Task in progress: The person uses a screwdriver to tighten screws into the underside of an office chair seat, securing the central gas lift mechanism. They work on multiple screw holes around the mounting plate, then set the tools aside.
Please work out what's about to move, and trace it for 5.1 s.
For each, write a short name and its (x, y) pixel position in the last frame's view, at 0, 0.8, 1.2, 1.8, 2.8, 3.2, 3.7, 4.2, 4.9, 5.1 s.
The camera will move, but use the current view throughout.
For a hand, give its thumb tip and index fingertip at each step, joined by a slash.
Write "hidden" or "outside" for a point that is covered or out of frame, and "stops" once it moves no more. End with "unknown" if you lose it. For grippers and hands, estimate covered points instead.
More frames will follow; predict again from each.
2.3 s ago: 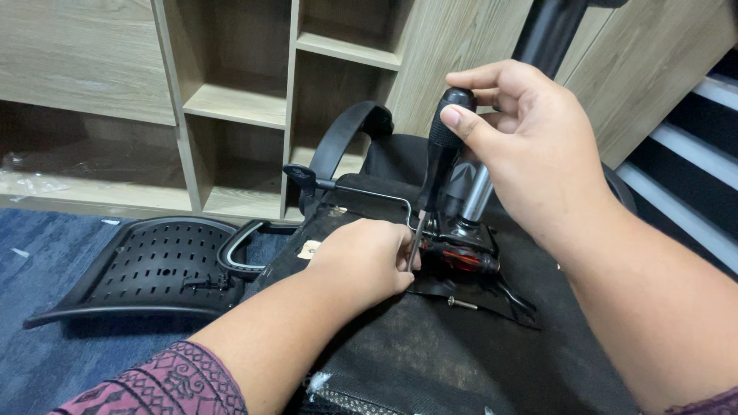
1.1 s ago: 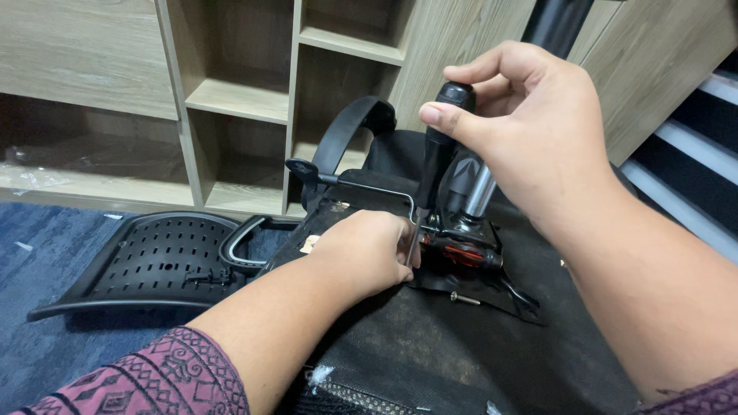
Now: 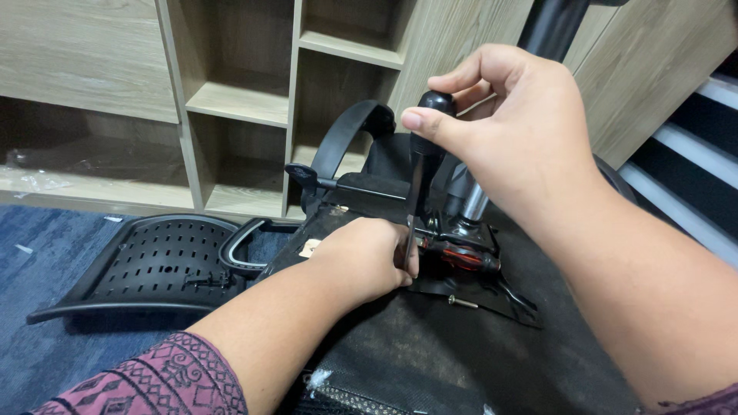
black-handled screwdriver: (423, 171) (430, 169) (456, 183) (463, 160) (472, 168) (471, 170) (471, 172) (493, 206) (517, 264) (522, 267)
silver screw: (462, 302) (462, 302) (462, 302) (462, 302) (454, 301) (451, 301) (451, 308) (466, 301) (488, 291) (491, 292)
left hand: (405, 284)/(406, 274) (404, 285)/(406, 276) (435, 242)/(426, 254) (422, 213)/(425, 233) (425, 221)/(422, 244) (426, 222)/(423, 245) (424, 223)/(419, 247) (434, 238)/(426, 261) (464, 281)/(450, 276) (479, 312)/(480, 268)
right hand: (409, 118)/(435, 99) (430, 124)/(451, 95) (466, 152)/(500, 111) (437, 313)/(462, 238) (447, 303)/(455, 267) (454, 313)/(449, 287) (454, 314)/(452, 298) (479, 292)/(464, 291) (504, 279)/(473, 280) (507, 273)/(470, 280)

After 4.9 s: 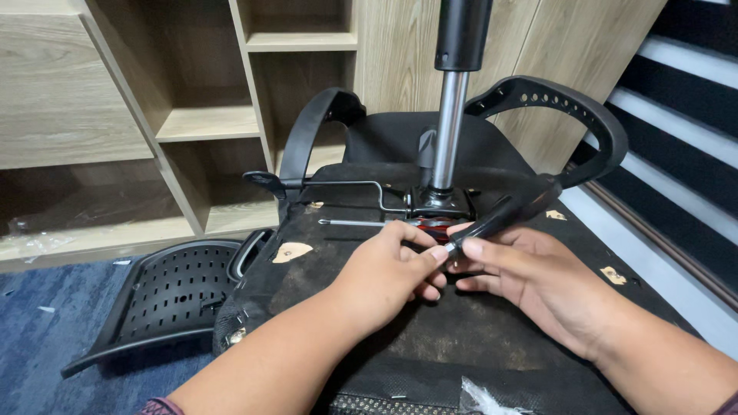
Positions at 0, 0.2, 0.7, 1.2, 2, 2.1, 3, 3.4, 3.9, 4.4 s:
black-handled screwdriver: (490, 224) (493, 227) (512, 226) (682, 190) (619, 214) (612, 215) (605, 230) (611, 223) (621, 223) (628, 222)
silver screw: (453, 261) (455, 261) (458, 261) (461, 261) (512, 245) (518, 246) (521, 245) (525, 250) (520, 246) (531, 254)
left hand: (441, 254)/(430, 251) (457, 282)/(452, 237) (457, 261)/(458, 242) (455, 273)/(451, 256) (506, 256)/(504, 243) (514, 254)/(512, 241) (518, 252)/(511, 237) (521, 259)/(513, 246) (515, 243)/(501, 238) (523, 261)/(516, 247)
right hand: (475, 243)/(450, 251) (477, 236)/(446, 251) (495, 239)/(463, 248) (648, 193)/(621, 190) (634, 201)/(606, 208) (632, 202)/(601, 210) (643, 232)/(628, 270) (640, 213)/(621, 242) (648, 202)/(621, 224) (650, 207)/(626, 215)

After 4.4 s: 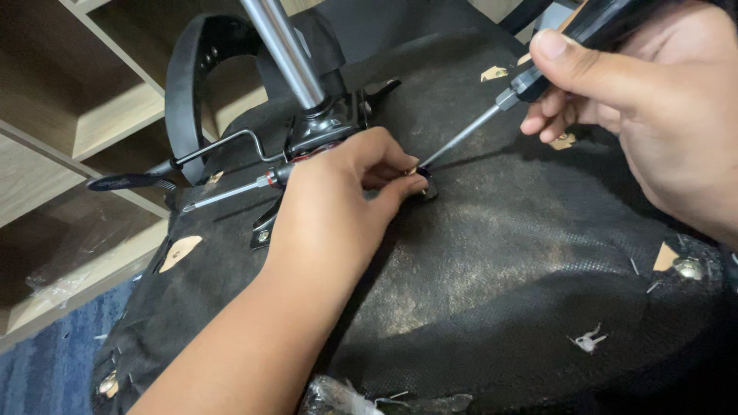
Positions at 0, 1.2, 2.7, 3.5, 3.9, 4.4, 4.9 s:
black-handled screwdriver: (536, 78) outside outside outside outside outside outside
silver screw: (415, 176) (420, 186) (411, 192) (420, 183) (421, 177) (425, 180) (414, 192)
left hand: (422, 184)/(410, 169) (420, 173)/(419, 173) (409, 181)/(407, 174) (427, 199)/(420, 189) (426, 191)/(415, 176) (429, 171)/(421, 165) (412, 179)/(392, 180)
right hand: (552, 42)/(536, 66) outside outside outside outside outside outside

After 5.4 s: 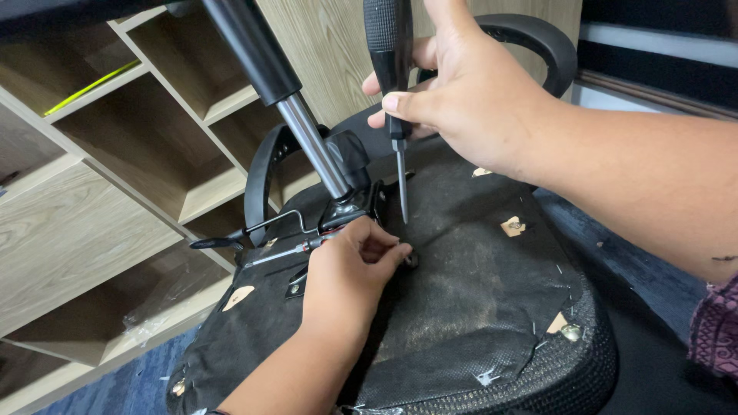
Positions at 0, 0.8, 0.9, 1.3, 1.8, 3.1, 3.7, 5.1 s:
black-handled screwdriver: (394, 83) (388, 97) (383, 107) (382, 99) (377, 113) (366, 119) stops
left hand: (404, 252)/(393, 251) (407, 258)/(397, 256) (405, 252)/(402, 248) (408, 253)/(405, 242) (407, 252)/(406, 243) (403, 245)/(397, 248) (405, 248)/(394, 250) (403, 240)/(398, 246)
right hand: (396, 91)/outside (384, 114)/outside (378, 128)/outside (379, 126)/outside (371, 146)/(369, 12) (353, 113)/outside (356, 58)/(319, 16) (334, 60)/(342, 37)

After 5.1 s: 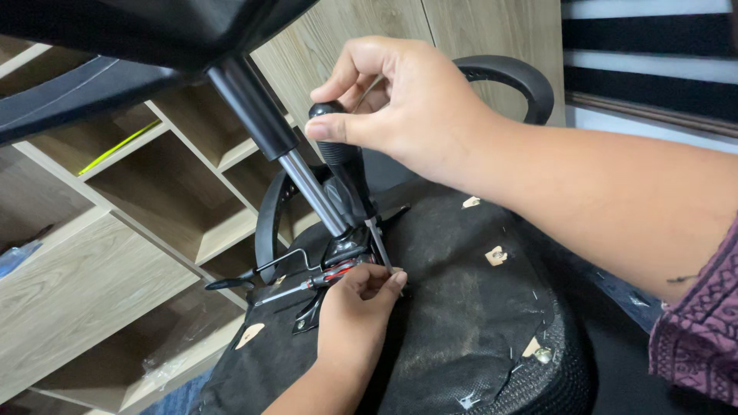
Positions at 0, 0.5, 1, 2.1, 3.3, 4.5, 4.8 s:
black-handled screwdriver: (351, 179) (351, 180) (342, 186) (322, 180) (343, 209) (330, 199) (327, 197)
right hand: (319, 131)/(326, 110) (317, 133)/(336, 113) (323, 144)/(307, 112) (294, 131)/(278, 113) (298, 184)/(290, 146) (311, 176)/(278, 129) (307, 177)/(273, 131)

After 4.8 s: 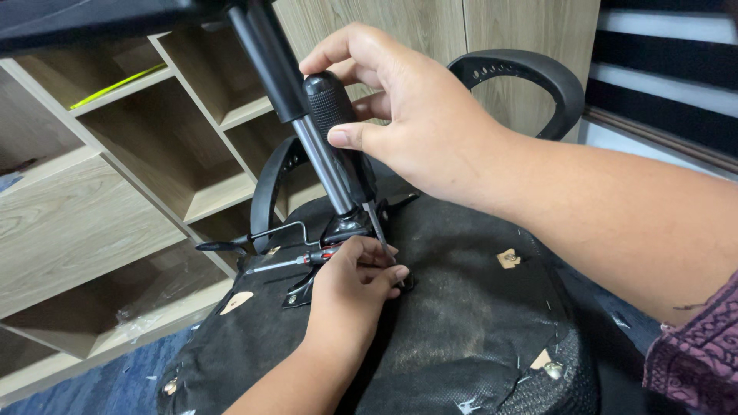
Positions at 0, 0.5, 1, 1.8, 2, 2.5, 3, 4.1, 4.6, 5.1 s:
black-handled screwdriver: (351, 164) (345, 164) (351, 165) (360, 156) (363, 156) (364, 157) (364, 173) (364, 158) (363, 156) (368, 151)
left hand: (402, 269)/(392, 255) (399, 262)/(396, 260) (399, 259)/(400, 255) (400, 257)/(403, 256) (399, 260)/(403, 259) (404, 256)/(398, 254) (409, 272)/(408, 255) (398, 266)/(404, 259) stops
right hand: (332, 138)/(304, 76) (333, 112)/(298, 71) (328, 111)/(312, 69) (319, 93)/(312, 62) (331, 119)/(335, 79) (330, 105)/(339, 80) (331, 119)/(323, 102) (340, 130)/(334, 69) (323, 98)/(326, 73) (332, 76)/(329, 58)

